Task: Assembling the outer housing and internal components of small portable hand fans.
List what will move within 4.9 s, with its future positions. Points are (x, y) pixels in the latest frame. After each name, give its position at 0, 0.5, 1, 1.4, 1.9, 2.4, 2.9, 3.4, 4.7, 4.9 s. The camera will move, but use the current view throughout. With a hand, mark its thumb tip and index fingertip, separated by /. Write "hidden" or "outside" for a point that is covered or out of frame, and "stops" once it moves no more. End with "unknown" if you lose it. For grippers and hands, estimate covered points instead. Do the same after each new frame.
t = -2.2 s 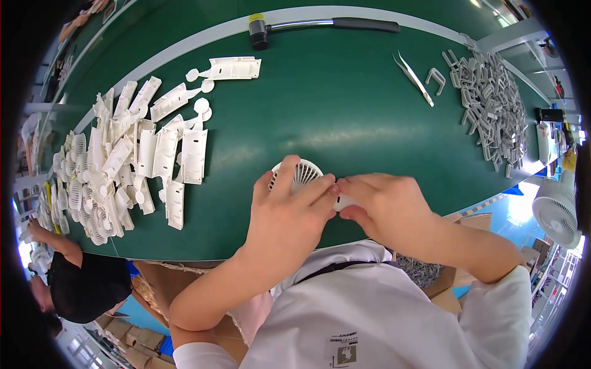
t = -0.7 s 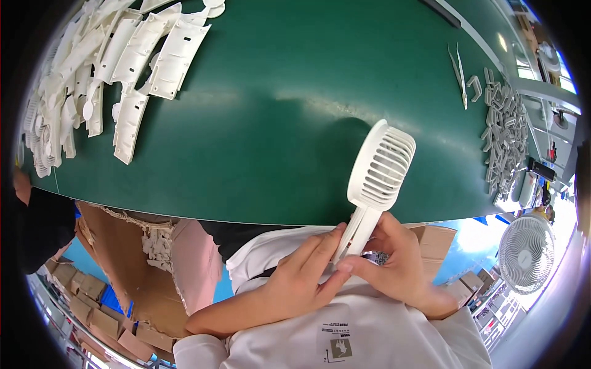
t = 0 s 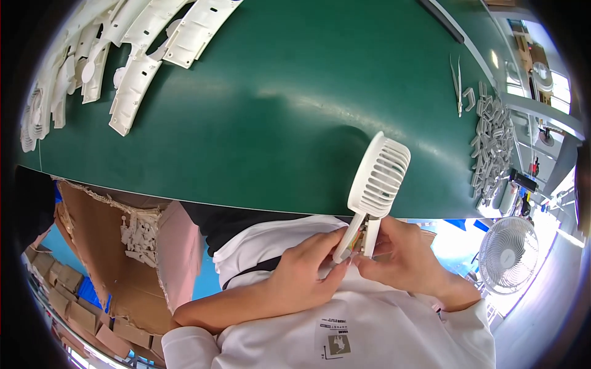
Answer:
white hand fan: (374, 194) (361, 106) (359, 113) (364, 112) (363, 112) (358, 104) (338, 90) (327, 104) (352, 104) (350, 103)
white handle cover with round cap: (371, 237) (386, 125) (396, 113) (405, 104) (436, 136) (429, 113) (395, 120) (378, 128) (398, 109) (396, 105)
left hand: (348, 264)/(348, 224) (366, 135)/(384, 76) (361, 132)/(379, 88) (355, 122)/(368, 74) (356, 135)/(370, 90) (365, 130)/(375, 120) (354, 122)/(362, 115) (341, 135)/(350, 123) (342, 125)/(352, 92) (343, 126)/(350, 93)
right hand: (355, 261)/(358, 225) (388, 149)/(387, 101) (391, 138)/(393, 97) (455, 138)/(453, 87) (405, 148)/(421, 132) (408, 128)/(413, 104) (383, 131)/(397, 104) (379, 137)/(389, 111) (371, 119)/(382, 110) (370, 117)/(383, 107)

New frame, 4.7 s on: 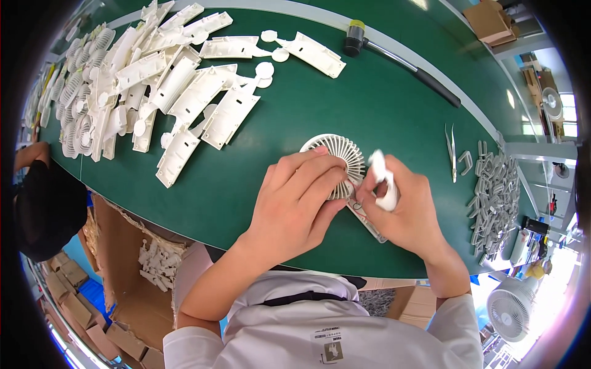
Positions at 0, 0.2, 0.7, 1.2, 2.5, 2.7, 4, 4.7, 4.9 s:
white hand fan: (345, 183) (340, 183) (345, 186) (344, 186) (310, 192) (319, 191) (350, 207) (351, 230) (416, 203)
white handle cover with round cap: (385, 184) (380, 182) (393, 177) (371, 161) (319, 224) (333, 223) (378, 222) (380, 245) (451, 232)
left hand: (336, 200)/(342, 175) (338, 200)/(341, 175) (323, 207)/(362, 189) (316, 202)/(359, 195) (332, 212)/(352, 191) (332, 215)/(345, 191) (331, 214)/(330, 145) (324, 234)/(325, 186) (319, 208)/(294, 129)
right hand: (361, 194)/(371, 186) (361, 192)/(373, 183) (376, 202)/(376, 183) (359, 154)/(362, 142) (366, 219)/(348, 179) (365, 219)/(351, 177) (351, 220)/(360, 193) (359, 249)/(366, 224) (412, 226)/(404, 200)

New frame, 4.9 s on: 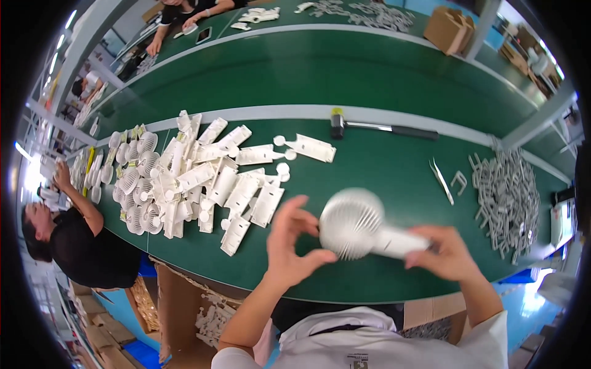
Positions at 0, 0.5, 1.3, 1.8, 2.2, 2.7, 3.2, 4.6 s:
white hand fan: (368, 232) (333, 56) stops
white handle cover with round cap: (399, 244) (341, 67) stops
white handle cover with round cap: (184, 123) (184, 123) (171, 104) (378, 214) (345, 241) (363, 221) (403, 240) (461, 185)
white hand fan with green battery: hidden (135, 137) (135, 137) (135, 137) (133, 141) (131, 146) (130, 149) (392, 232)
left hand: (333, 254)/(306, 206) (298, 233)/(291, 218) (184, 109)/(171, 111) (360, 244)/(374, 225) (341, 238)/(342, 231) (346, 231)/(344, 221) (154, 151)/(144, 158) (348, 268)/(358, 239)
right hand: (409, 251)/(402, 233) (410, 80)/(416, 68) (417, 203)/(414, 197) (391, 239)/(381, 219) (414, 147)/(420, 130) (339, 235)/(333, 207) (385, 238)/(384, 236) (457, 196)/(455, 176)

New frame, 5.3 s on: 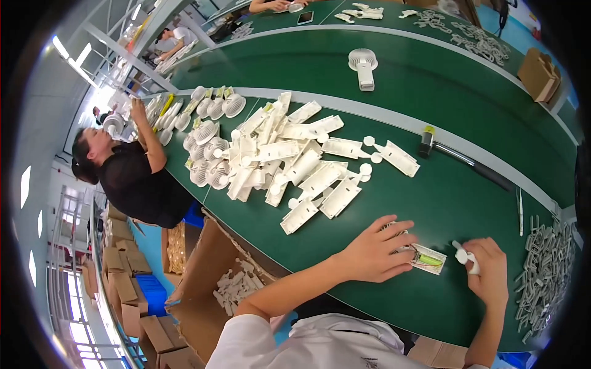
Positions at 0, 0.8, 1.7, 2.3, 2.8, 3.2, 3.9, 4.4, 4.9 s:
white handle cover with round cap: (468, 259) (457, 282) (486, 262) (444, 248) (440, 254) (441, 257) (448, 259) (449, 252) (442, 228)
white hand fan with green battery: (411, 254) (425, 243) (422, 255) (420, 251) (420, 253) (422, 254) (422, 258) (420, 256) (418, 259)
grey U-shaped clip: hidden (445, 267) (452, 274) (439, 292) (428, 300) (430, 300) (429, 303) (427, 303) (412, 307)
left hand: (410, 267)/(410, 257) (405, 255)/(405, 229) (411, 274)/(419, 242) (409, 261)/(415, 246) (406, 263)/(418, 257) (411, 261)/(421, 249) (414, 262)/(425, 259) (405, 272)/(431, 261) (402, 273)/(424, 268)
right hand: (467, 260)/(467, 246) (439, 285)/(448, 259) (456, 271)/(463, 257) (425, 261)/(432, 254) (425, 265)/(431, 252) (430, 262)/(437, 250) (432, 267)/(439, 258) (436, 264)/(445, 247) (427, 246)/(438, 229)

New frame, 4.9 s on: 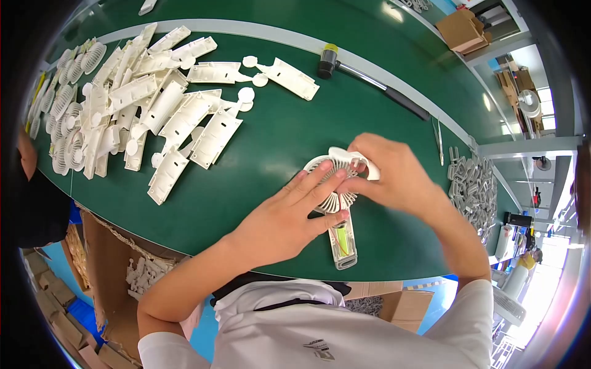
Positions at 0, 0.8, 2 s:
white handle cover with round cap: (357, 162) (346, 158) (350, 233)
white hand fan with green battery: (336, 205) (336, 207) (322, 215)
left hand: (315, 222)/(342, 211) (323, 229)/(345, 218) (330, 252)/(339, 228)
right hand: (341, 186)/(352, 164) (341, 197)/(354, 162) (344, 259)/(334, 217)

